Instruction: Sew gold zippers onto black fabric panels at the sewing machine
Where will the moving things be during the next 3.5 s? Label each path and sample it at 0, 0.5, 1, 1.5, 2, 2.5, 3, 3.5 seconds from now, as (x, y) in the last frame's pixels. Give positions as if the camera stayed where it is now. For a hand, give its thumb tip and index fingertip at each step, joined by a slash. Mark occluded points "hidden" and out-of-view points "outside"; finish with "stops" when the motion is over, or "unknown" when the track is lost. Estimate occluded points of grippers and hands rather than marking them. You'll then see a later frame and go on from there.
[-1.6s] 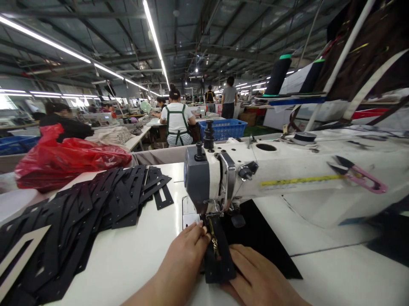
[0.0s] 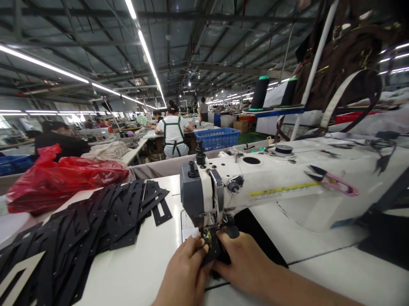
black fabric panel with gold zipper: (229, 242) (226, 245) (226, 247) (230, 244) (233, 245) (230, 240) (229, 232) (223, 230)
left hand: (204, 261)/(214, 251) (202, 257)/(212, 255) (206, 251)/(211, 256) (210, 282)/(222, 279) (214, 282)/(219, 278) (212, 269)/(217, 271) (209, 253)/(216, 249) (204, 247)/(211, 245)
right hand: (216, 260)/(211, 249) (216, 242)/(206, 241) (214, 227)/(216, 239) (234, 296)/(220, 291) (230, 293)/(223, 289) (229, 284)/(221, 280) (224, 264)/(216, 262) (223, 247)/(214, 239)

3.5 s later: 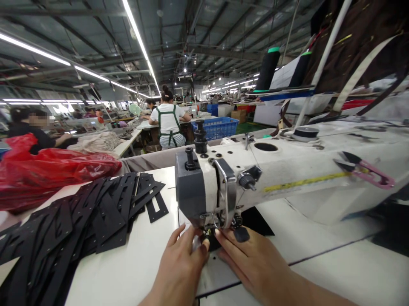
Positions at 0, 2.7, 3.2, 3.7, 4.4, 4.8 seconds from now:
black fabric panel with gold zipper: (225, 228) hidden (249, 251) (254, 253) (252, 269) (253, 264)

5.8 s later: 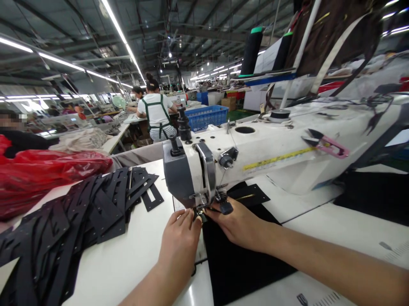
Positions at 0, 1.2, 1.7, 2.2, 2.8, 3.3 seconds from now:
black fabric panel with gold zipper: (235, 234) (233, 226) (232, 240) (235, 258) (232, 252) (236, 248)
left hand: (197, 223)/(201, 222) (191, 219)/(199, 222) (192, 245)/(199, 237) (194, 256)/(203, 240) (201, 239)/(209, 230) (197, 246)/(208, 248)
right hand: (217, 218)/(206, 219) (216, 216)/(199, 215) (237, 278)/(221, 260) (280, 305)/(249, 295) (245, 253)/(227, 248) (230, 295)/(219, 294)

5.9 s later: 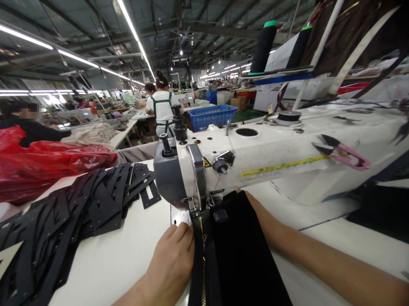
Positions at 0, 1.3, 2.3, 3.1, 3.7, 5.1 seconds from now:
black fabric panel with gold zipper: (229, 253) (240, 263) (234, 267) (236, 274) (229, 276) (227, 267)
left hand: (191, 237)/(194, 248) (189, 245)/(195, 248) (186, 248)/(192, 247) (201, 249)/(209, 239) (202, 272)/(210, 260) (209, 274)/(207, 248)
right hand: (227, 204)/(228, 211) (237, 193)/(236, 198) (214, 230)/(204, 218) (214, 227)/(204, 219) (221, 253)/(218, 256) (213, 256)/(203, 230)

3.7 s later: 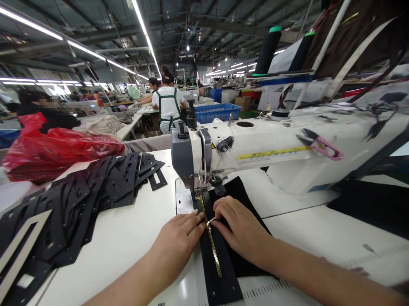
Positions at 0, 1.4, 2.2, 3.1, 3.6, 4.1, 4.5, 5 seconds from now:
black fabric panel with gold zipper: (224, 238) (222, 234) (217, 223) (223, 223) (221, 222) (218, 219) (215, 213) (215, 213)
left hand: (202, 234)/(209, 228) (207, 238)/(207, 221) (201, 222)/(203, 214) (203, 242)/(211, 229) (206, 246)/(213, 229) (204, 239)/(210, 224) (200, 226)/(208, 214) (200, 227)/(207, 213)
right hand: (218, 222)/(216, 224) (212, 224)/(203, 206) (209, 212)/(200, 200) (215, 268)/(208, 258) (211, 215)/(204, 202) (210, 210)/(202, 203) (206, 198)/(202, 200) (206, 198)/(206, 200)

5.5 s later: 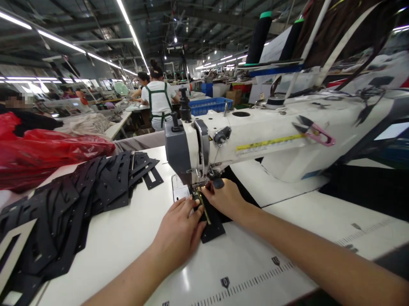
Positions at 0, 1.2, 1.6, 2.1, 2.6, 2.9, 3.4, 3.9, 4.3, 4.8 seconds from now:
black fabric panel with gold zipper: (214, 207) (218, 199) (219, 197) (216, 196) (214, 197) (212, 194) (211, 190) (209, 192) (206, 192) (205, 189)
left hand: (202, 221)/(207, 210) (199, 228)/(206, 226) (198, 224)/(205, 222) (199, 218)/(205, 220) (198, 215)/(203, 216) (196, 207)/(201, 210) (196, 197)/(200, 199) (191, 211)/(196, 204) (195, 205)/(198, 203) (195, 197)/(196, 200)
right hand: (206, 189)/(208, 192) (214, 226)/(201, 224) (216, 225)/(203, 222) (213, 218)/(202, 216) (215, 213)/(203, 211) (212, 204)/(201, 204) (208, 193)/(196, 197) (207, 199)/(197, 197) (202, 194)/(195, 195) (203, 192)/(196, 194)

